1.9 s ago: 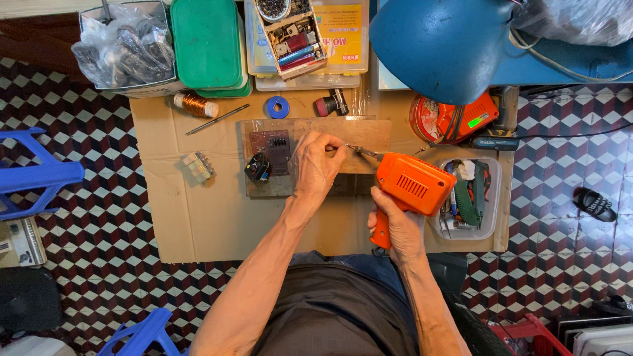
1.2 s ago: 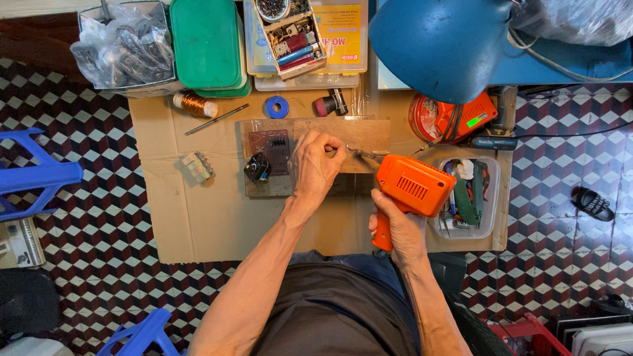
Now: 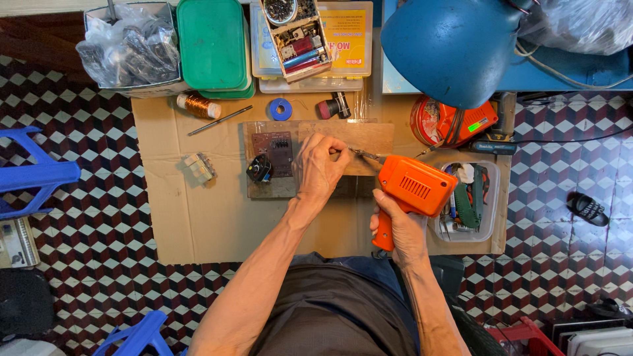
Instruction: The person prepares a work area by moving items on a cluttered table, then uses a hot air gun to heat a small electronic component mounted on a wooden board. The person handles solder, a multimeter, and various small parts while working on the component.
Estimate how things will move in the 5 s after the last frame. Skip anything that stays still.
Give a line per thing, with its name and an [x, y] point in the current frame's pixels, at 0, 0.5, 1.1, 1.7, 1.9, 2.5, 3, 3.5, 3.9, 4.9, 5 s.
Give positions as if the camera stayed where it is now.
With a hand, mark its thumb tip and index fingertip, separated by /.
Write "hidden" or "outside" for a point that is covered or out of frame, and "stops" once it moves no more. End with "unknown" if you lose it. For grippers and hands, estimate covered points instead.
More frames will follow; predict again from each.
orange soldering gun: [412, 187] [420, 188] [418, 183] [410, 178] [402, 171] [392, 169] [399, 174] [398, 184] [398, 182] [423, 196] [424, 196]
small round white cup of metal bits: [280, 10] [280, 10] [280, 10] [280, 10] [280, 10] [280, 10] [280, 10] [280, 10] [280, 10] outside outside
left hand: [345, 151]/[340, 151] [343, 149]/[338, 148] [314, 144]/[306, 142] [235, 97]/[236, 93] [238, 122]/[238, 115] [284, 164]/[280, 169] [302, 161]/[297, 166] [303, 162]/[297, 167] [303, 163]/[297, 166] [292, 15]/outside [294, 3]/outside
right hand: [378, 194]/[383, 193] [385, 194]/[389, 191] [381, 190]/[382, 195] [371, 186]/[368, 185] [365, 181]/[366, 181] [356, 178]/[362, 179] [364, 184]/[367, 184] [364, 193]/[367, 190] [365, 192]/[367, 188] [383, 200]/[382, 196] [384, 199]/[384, 194]

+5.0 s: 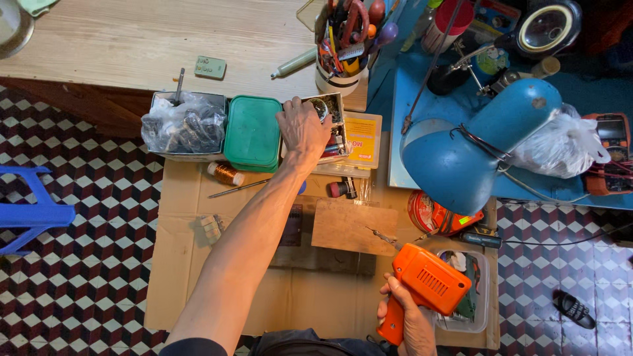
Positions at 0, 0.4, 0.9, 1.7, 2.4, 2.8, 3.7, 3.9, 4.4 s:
orange soldering gun: [427, 280] [435, 278] [442, 279] [443, 271] [440, 270] [440, 270] [438, 271] [430, 269] [437, 278]
small round white cup of metal bits: [316, 110] [315, 110] [317, 106] [373, 221] stops
left hand: [330, 119]/[310, 111] [328, 122]/[305, 117] [332, 112]/[310, 98] [375, 240]/[372, 205] [377, 237]/[373, 209] [378, 236]/[372, 208] stops
right hand: [392, 280]/[391, 275] [402, 279]/[397, 273] [410, 280]/[405, 272] [409, 271]/[408, 273] [406, 269]/[406, 269] [405, 269]/[406, 275] [402, 269]/[407, 266] [397, 270]/[402, 269] [400, 277]/[405, 271]

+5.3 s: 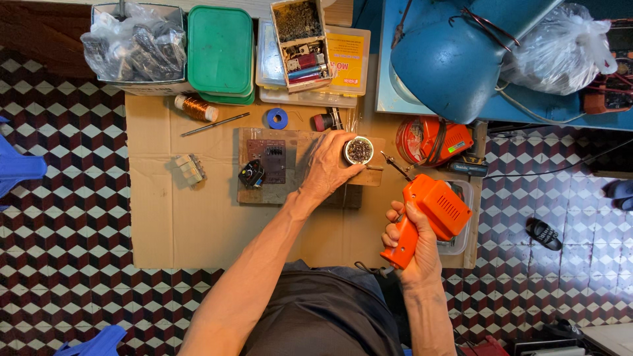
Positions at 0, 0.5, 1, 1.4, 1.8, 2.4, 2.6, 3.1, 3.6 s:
orange soldering gun: [431, 209] [451, 234] [432, 257] [421, 252] [380, 229] [368, 234] [368, 234] [368, 235] [416, 248]
small round white cup of metal bits: [358, 150] [349, 156] [350, 158] [343, 155] [334, 151] stops
left hand: [361, 167]/[354, 137] [353, 172]/[344, 142] [353, 174]/[343, 143] [349, 168]/[338, 140] [345, 213]/[328, 199] [373, 228]/[349, 205] [373, 229]/[350, 205] [373, 228]/[353, 205] [373, 209]/[362, 189]
right hand: [412, 208]/[399, 207] [408, 231]/[410, 219] [397, 245]/[404, 231] [385, 241]/[394, 226] [361, 229]/[364, 216] [355, 236]/[360, 218] [357, 238]/[361, 220] [351, 240]/[359, 222] [385, 239]/[393, 227]

